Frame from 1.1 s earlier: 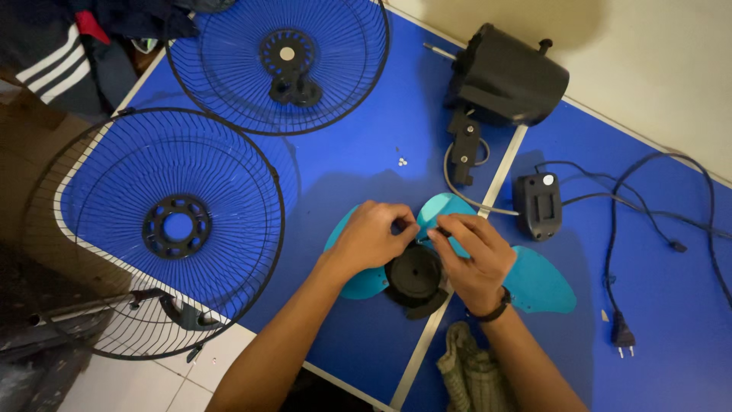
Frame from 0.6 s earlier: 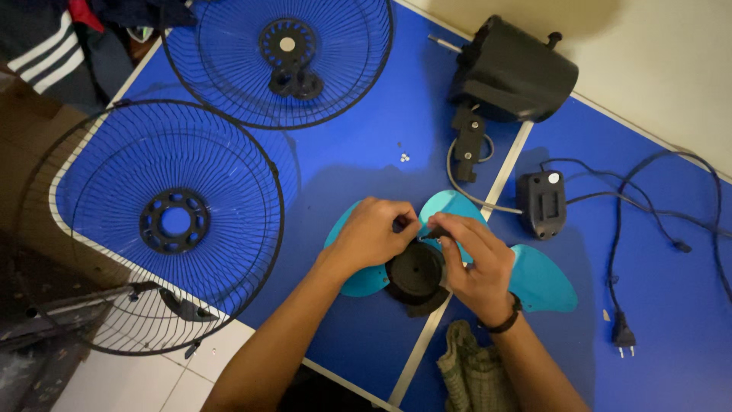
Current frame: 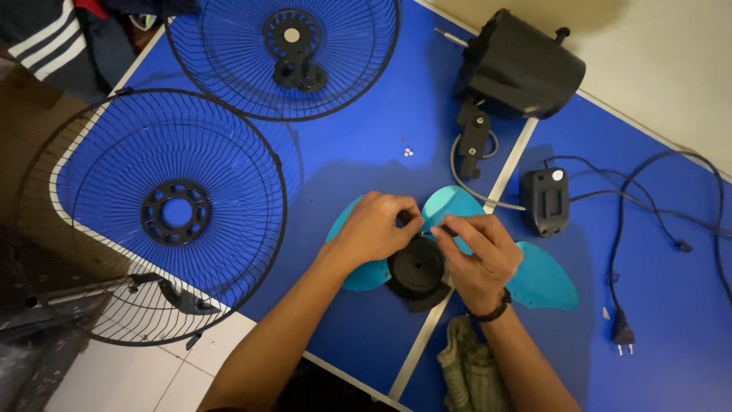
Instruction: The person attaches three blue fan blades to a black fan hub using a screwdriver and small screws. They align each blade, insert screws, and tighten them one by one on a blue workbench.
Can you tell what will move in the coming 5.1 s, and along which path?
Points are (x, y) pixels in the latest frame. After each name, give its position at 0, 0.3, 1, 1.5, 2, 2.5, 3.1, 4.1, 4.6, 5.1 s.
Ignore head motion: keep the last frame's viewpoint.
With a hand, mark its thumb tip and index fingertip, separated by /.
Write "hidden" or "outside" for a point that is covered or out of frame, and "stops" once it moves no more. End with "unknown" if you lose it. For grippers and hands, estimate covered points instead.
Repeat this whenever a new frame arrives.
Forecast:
black fan hub with blue blades: (417, 265) (417, 265) (417, 267) (425, 261) (438, 249) (453, 221) (427, 233) (432, 232) (431, 242) (427, 251)
loose blue fan blade: (541, 278) (541, 278) (541, 278) (541, 278) (541, 278) (539, 284) (521, 286) (484, 190) (496, 191) (473, 202)
small black screwdriver: (448, 229) (449, 221) (460, 224) (615, 215) hidden hidden hidden (510, 180) (536, 175) (501, 191)
left hand: (420, 220)/(415, 218) (419, 221)/(414, 218) (419, 221)/(415, 218) (435, 247)/(423, 223) (439, 231)/(431, 210) (428, 212)/(422, 217) (401, 260)/(404, 249) (437, 261)/(420, 204) (438, 256)/(425, 211) (435, 226)/(416, 219)
right hand: (436, 225)/(448, 215) (450, 225)/(452, 198) (450, 220)/(467, 207) (587, 194)/(582, 182) (524, 281)/(564, 242) (520, 274)/(548, 256) (497, 279)/(546, 250) (494, 181)/(495, 157) (519, 174)/(515, 155) (487, 185)/(483, 163)

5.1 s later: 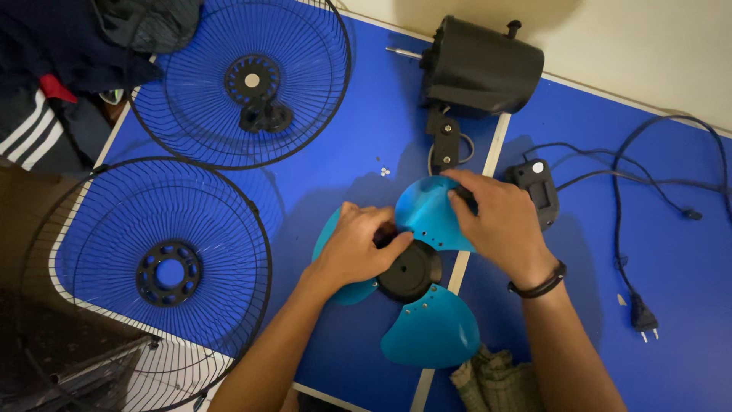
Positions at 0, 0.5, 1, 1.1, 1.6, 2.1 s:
loose blue fan blade: (439, 214) (437, 214) (430, 213) (427, 214) (420, 215) (437, 225)
small black screwdriver: (467, 198) (466, 201) (462, 200) (459, 203) (452, 206) (449, 174)
left hand: (409, 243)/(391, 238) (403, 237)/(392, 236) (399, 242)/(390, 234) (400, 245)/(388, 241) (404, 244)/(376, 247) (418, 246)/(384, 246)
right hand: (451, 195)/(445, 173) (450, 195)/(443, 171) (434, 237)/(439, 170) (430, 238)/(435, 171) (424, 238)/(434, 171) (424, 172)/(428, 158)

